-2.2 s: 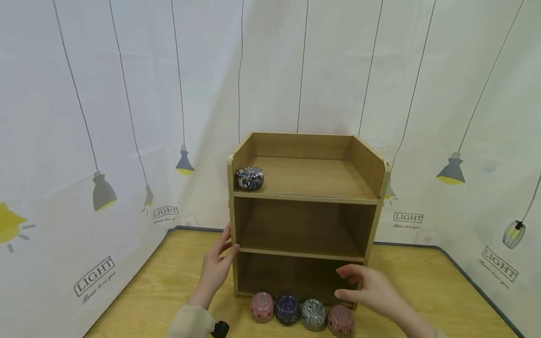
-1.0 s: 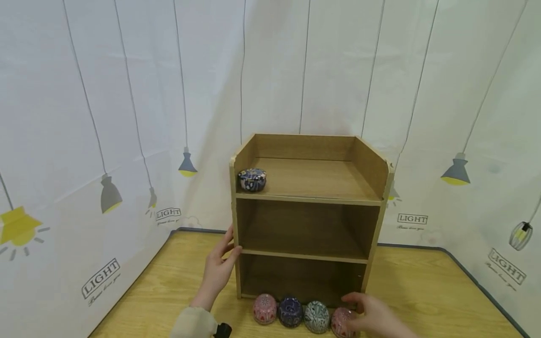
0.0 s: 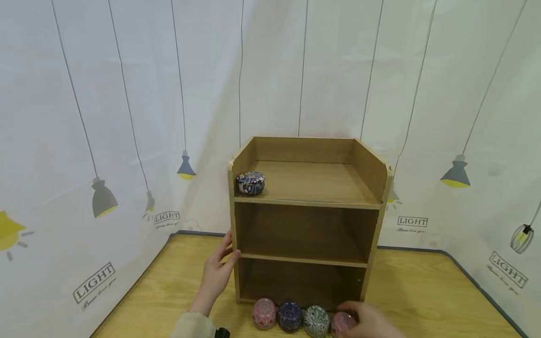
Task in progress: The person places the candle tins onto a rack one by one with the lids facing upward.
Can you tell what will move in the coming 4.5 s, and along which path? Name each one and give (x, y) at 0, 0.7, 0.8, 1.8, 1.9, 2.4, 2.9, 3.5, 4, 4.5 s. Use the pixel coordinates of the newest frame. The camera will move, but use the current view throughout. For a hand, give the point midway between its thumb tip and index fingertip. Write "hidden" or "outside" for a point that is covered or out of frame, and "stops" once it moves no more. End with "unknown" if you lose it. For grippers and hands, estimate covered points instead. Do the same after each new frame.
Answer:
pink candle tin with red hearts: (344, 325) (343, 324) (344, 325) (343, 324) (343, 325) (345, 323) (348, 317) (350, 309) (354, 301) (354, 295)
right hand: (334, 314) (332, 314) (332, 314) (330, 316) (331, 317) (335, 318) (340, 313) (342, 305) (345, 297) (343, 291)

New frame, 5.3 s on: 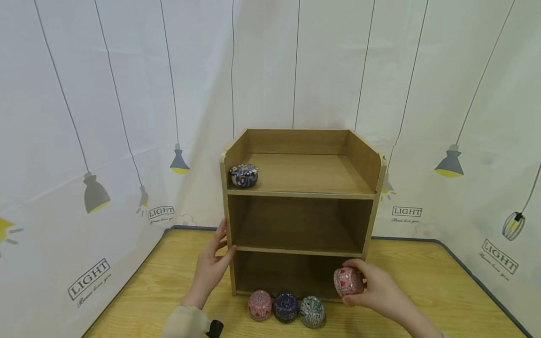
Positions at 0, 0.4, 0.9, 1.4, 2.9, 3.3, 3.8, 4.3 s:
pink candle tin with red hearts: (348, 282) (348, 278) (350, 274) (350, 272) (352, 261) (351, 260) (347, 257) (346, 255)
right hand: (338, 277) (339, 274) (340, 269) (341, 267) (344, 256) (343, 255) (340, 253) (337, 248)

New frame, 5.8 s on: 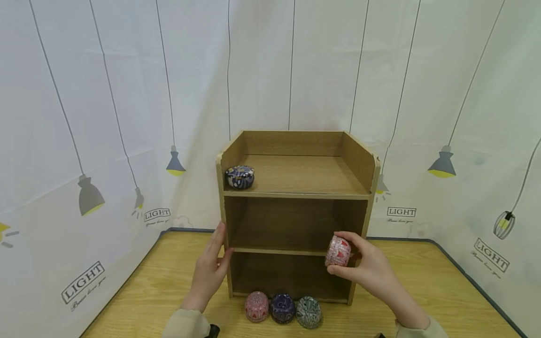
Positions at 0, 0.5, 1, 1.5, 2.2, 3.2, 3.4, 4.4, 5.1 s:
pink candle tin with red hearts: (338, 252) (337, 252) (336, 253) (333, 251) (327, 248) (317, 241) (315, 238) (308, 226) (299, 215)
right hand: (328, 247) (328, 245) (327, 247) (325, 246) (321, 242) (312, 236) (311, 233) (304, 222) (297, 213)

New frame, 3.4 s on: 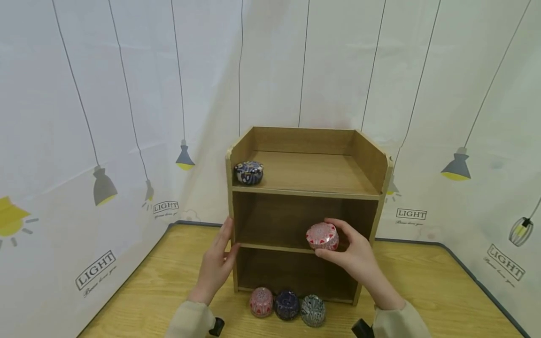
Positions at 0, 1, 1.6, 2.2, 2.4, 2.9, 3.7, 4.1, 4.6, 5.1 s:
pink candle tin with red hearts: (322, 237) (315, 225) (307, 214) (302, 204) (300, 202) (297, 193) (292, 178) (292, 171) (289, 167) (288, 163)
right hand: (318, 232) (312, 221) (304, 211) (300, 203) (298, 201) (296, 191) (290, 176) (290, 170) (288, 165) (286, 162)

